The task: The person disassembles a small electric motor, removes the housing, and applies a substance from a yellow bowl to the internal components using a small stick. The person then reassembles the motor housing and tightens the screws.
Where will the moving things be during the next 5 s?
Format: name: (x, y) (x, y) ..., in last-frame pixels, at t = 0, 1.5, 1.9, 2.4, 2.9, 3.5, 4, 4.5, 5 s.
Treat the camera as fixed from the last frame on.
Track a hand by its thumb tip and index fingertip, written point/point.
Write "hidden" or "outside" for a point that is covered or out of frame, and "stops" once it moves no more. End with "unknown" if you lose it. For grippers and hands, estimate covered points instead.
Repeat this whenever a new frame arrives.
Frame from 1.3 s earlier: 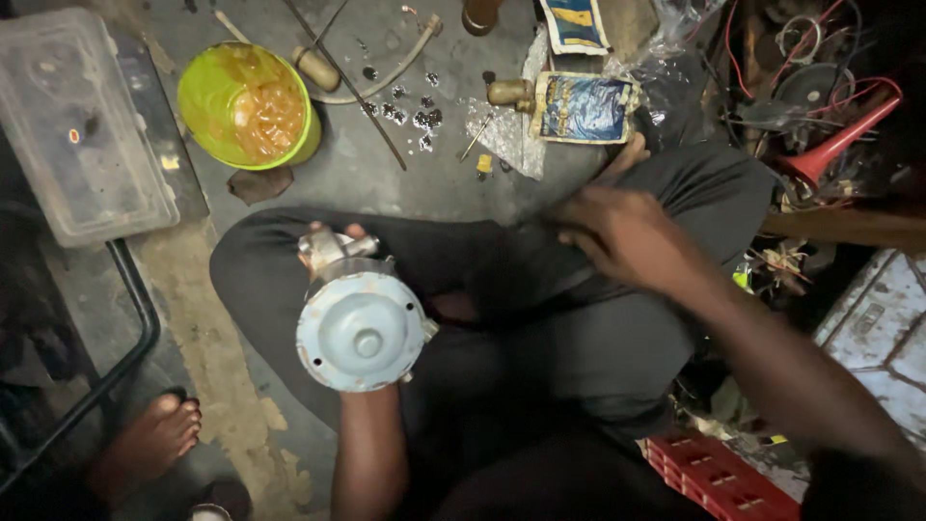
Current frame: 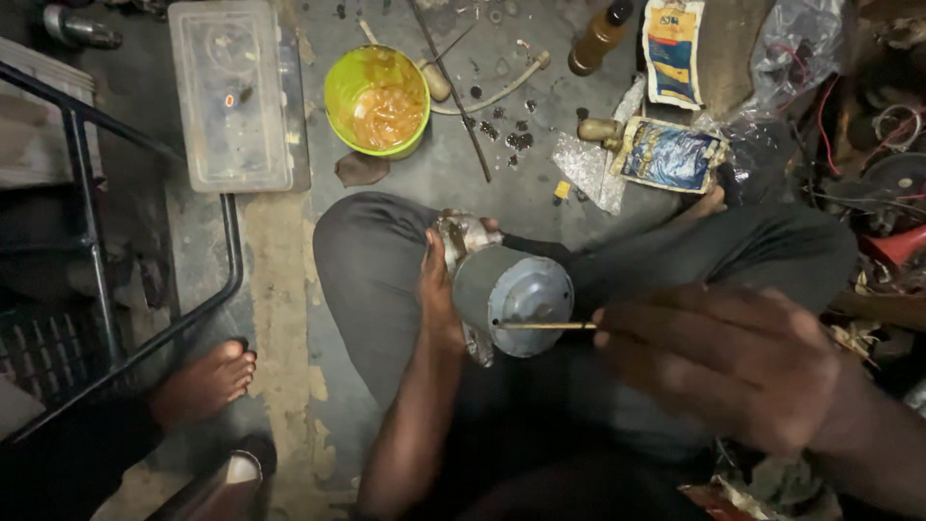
small grey-blue electric motor: (503, 294) (510, 273) (509, 269) (511, 270) (506, 271) (509, 270) (521, 277) stops
long thin metal bolt: (547, 326) (559, 298) (556, 296) (558, 295) (557, 276) hidden hidden hidden hidden
left hand: (429, 231)/(459, 213) (443, 227)/(481, 212) (440, 224)/(477, 210) (441, 227)/(474, 210) (440, 226)/(477, 208) (446, 227)/(489, 217) stops
right hand: (619, 356)/(622, 336) (591, 329)/(576, 304) (589, 325)/(566, 302) (576, 323)/(570, 307) (579, 308)/(572, 283) (564, 306)/(580, 285) (566, 314)/(571, 297) (574, 320)/(583, 295) (580, 312)/(579, 289)

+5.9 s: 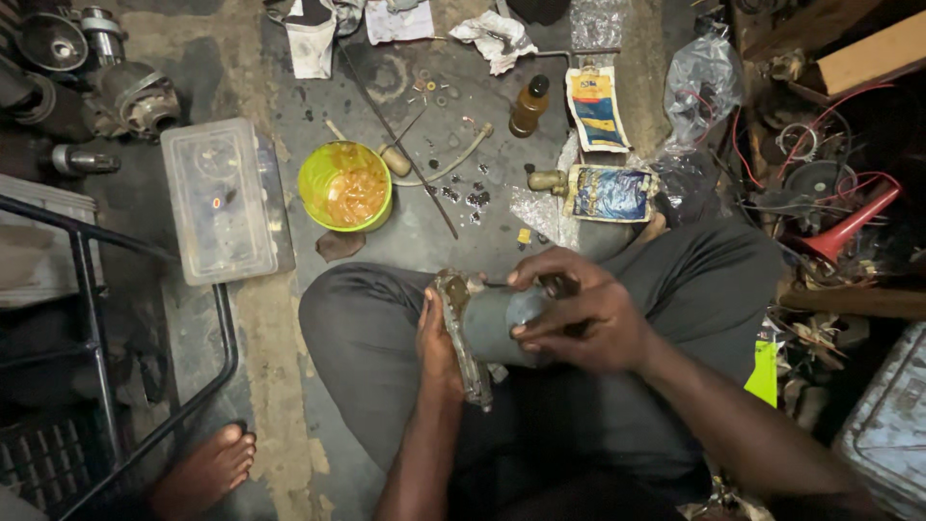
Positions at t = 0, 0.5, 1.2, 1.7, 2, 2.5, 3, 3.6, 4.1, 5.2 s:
small grey-blue electric motor: (491, 323) (493, 325) (492, 327) (490, 324) (487, 320) (487, 318) (477, 309) (493, 313) (489, 323) (490, 306)
left hand: (427, 289)/(460, 274) (431, 291)/(464, 277) (431, 292)/(462, 276) (430, 292)/(462, 277) (426, 293)/(463, 279) (421, 290)/(453, 275) (419, 285)/(449, 272) (432, 280)/(459, 271) (409, 296)/(431, 286) (416, 285)/(440, 275)
right hand: (529, 352)/(527, 331) (521, 350)/(522, 333) (520, 353)/(525, 334) (513, 342)/(523, 322) (516, 339)/(532, 322) (504, 338)/(509, 302) (491, 320)/(498, 300) (516, 321)/(493, 291) (457, 140)/(449, 114) (469, 74)/(475, 36)

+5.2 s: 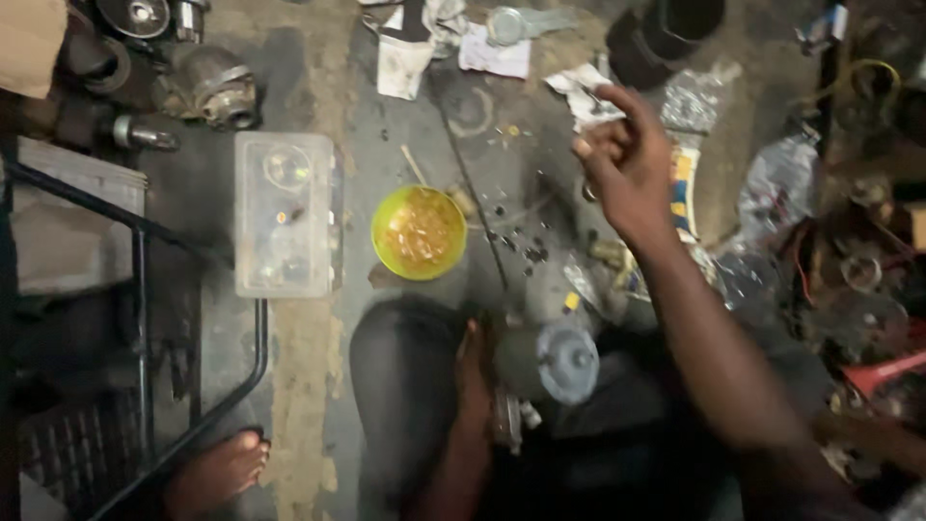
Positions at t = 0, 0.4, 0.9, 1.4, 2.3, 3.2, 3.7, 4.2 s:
small grey-blue electric motor: (538, 365) (578, 378) (600, 401) (592, 397) (594, 407) (592, 409) (577, 400) (530, 396)
long thin metal bolt: hidden (555, 364) (585, 385) (578, 383) (580, 401) (576, 404) (557, 395) (511, 398)
long thin metal bolt: hidden (716, 437) (749, 501) (712, 518) hidden (693, 460) (687, 462) (608, 444)
left hand: (468, 330)/(490, 319) (537, 346)/(563, 337) (555, 363)/(585, 354) (549, 359)/(582, 356) (542, 364)/(577, 359) (541, 362)/(576, 357) (530, 358)/(564, 354) (473, 336)/(512, 332)
right hand: (587, 152)/(602, 114) (763, 426)/(777, 400) (779, 486)/(812, 488) (707, 519)/(721, 520) (707, 475)/(720, 467) (697, 462)/(711, 453) (690, 461)/(706, 456) (609, 462)/(626, 444)

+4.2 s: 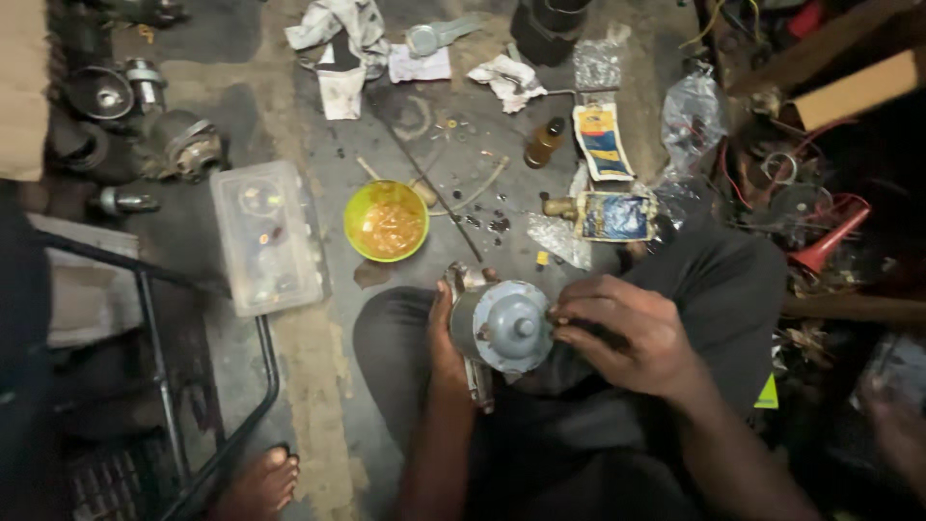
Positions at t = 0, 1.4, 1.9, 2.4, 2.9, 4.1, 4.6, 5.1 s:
small grey-blue electric motor: (499, 327) (472, 329) (476, 312) (477, 307) (486, 313) (361, 230) (397, 213) (413, 204)
long thin metal bolt: (483, 333) (457, 335) (464, 308) (462, 301) (477, 307) (330, 257) (378, 227) (407, 206)
long thin metal bolt: (551, 316) (519, 323) (519, 302) (526, 293) (538, 299) (398, 207) (435, 185) (455, 173)
left hand: (437, 286)/(471, 276) (409, 280)/(448, 271) (416, 283)/(446, 276) (422, 287)/(454, 278) (427, 291)/(458, 282) (303, 192)/(341, 164) (331, 202)/(375, 175) (337, 198)/(372, 175)
right hand: (558, 333)/(563, 308) (519, 325)/(529, 311) (523, 305)/(531, 293) (534, 306)/(532, 280) (544, 310)/(541, 292) (447, 92)/(445, 88) (458, 126)/(451, 123) (467, 105)/(470, 101)

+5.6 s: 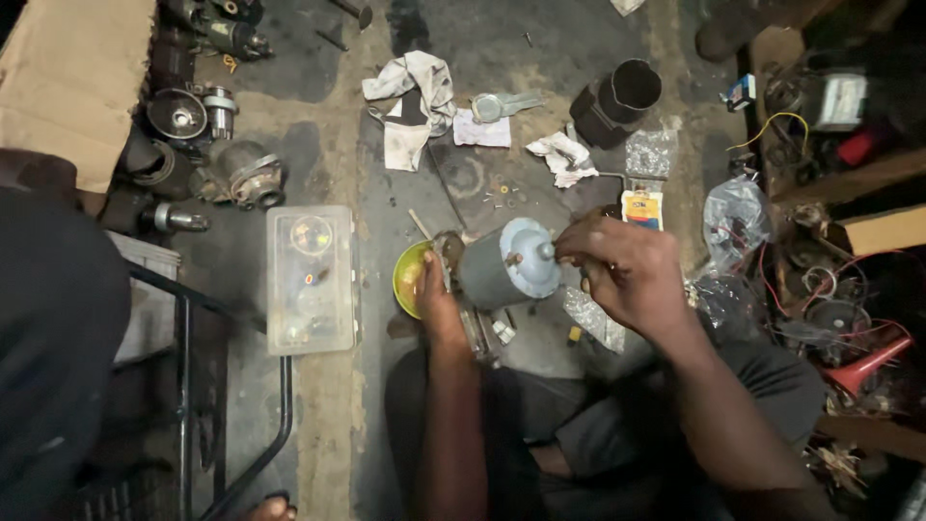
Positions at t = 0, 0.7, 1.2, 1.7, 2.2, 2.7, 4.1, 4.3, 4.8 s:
small grey-blue electric motor: (503, 268) (521, 278) (514, 276) (516, 274) (515, 275) (516, 276) (525, 276) (525, 278) (531, 282)
long thin metal bolt: (512, 259) (527, 274) (508, 269) (521, 267) (514, 269) (503, 271) (508, 276) (509, 277) (518, 280)
long thin metal bolt: (556, 249) (578, 262) (580, 253) (575, 257) (597, 246) (546, 237) (624, 272) (615, 270) (617, 275)
left hand: (428, 254)/(451, 240) (450, 257)/(469, 248) (446, 259)/(468, 248) (444, 259)/(465, 245) (446, 257)/(465, 244) (460, 257)/(472, 254) (470, 255)/(493, 247) stops
right hand: (578, 255)/(560, 245) (608, 269)/(591, 262) (617, 248)/(611, 248) (600, 279)/(583, 265) (656, 228)/(649, 231) (589, 262)/(596, 255) (687, 280)/(711, 298) (668, 284)/(693, 295) (676, 276)/(690, 285)

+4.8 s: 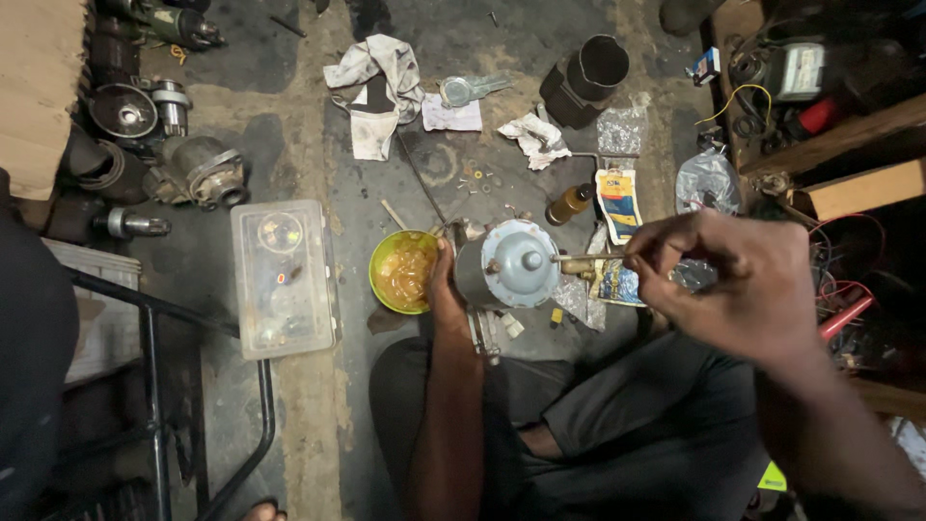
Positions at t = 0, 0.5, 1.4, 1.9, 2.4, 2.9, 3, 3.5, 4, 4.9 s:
long thin metal bolt: (492, 268) (499, 271) (507, 270) (515, 273) (518, 271) (513, 271) (511, 269) (506, 270) (511, 274) (499, 282)
long thin metal bolt: (592, 258) (564, 264) (576, 262) (572, 263) (574, 264) (573, 263) (571, 261) (566, 260) (569, 263) (563, 268)
right hand: (651, 255)/(665, 263) (578, 267)/(580, 250) (587, 281)/(584, 252) (600, 286)/(582, 255) (587, 277)/(601, 256) (601, 282)/(599, 246) (597, 283)/(596, 247) (588, 285)/(594, 253) (586, 287)/(599, 258) (592, 286)/(580, 255)

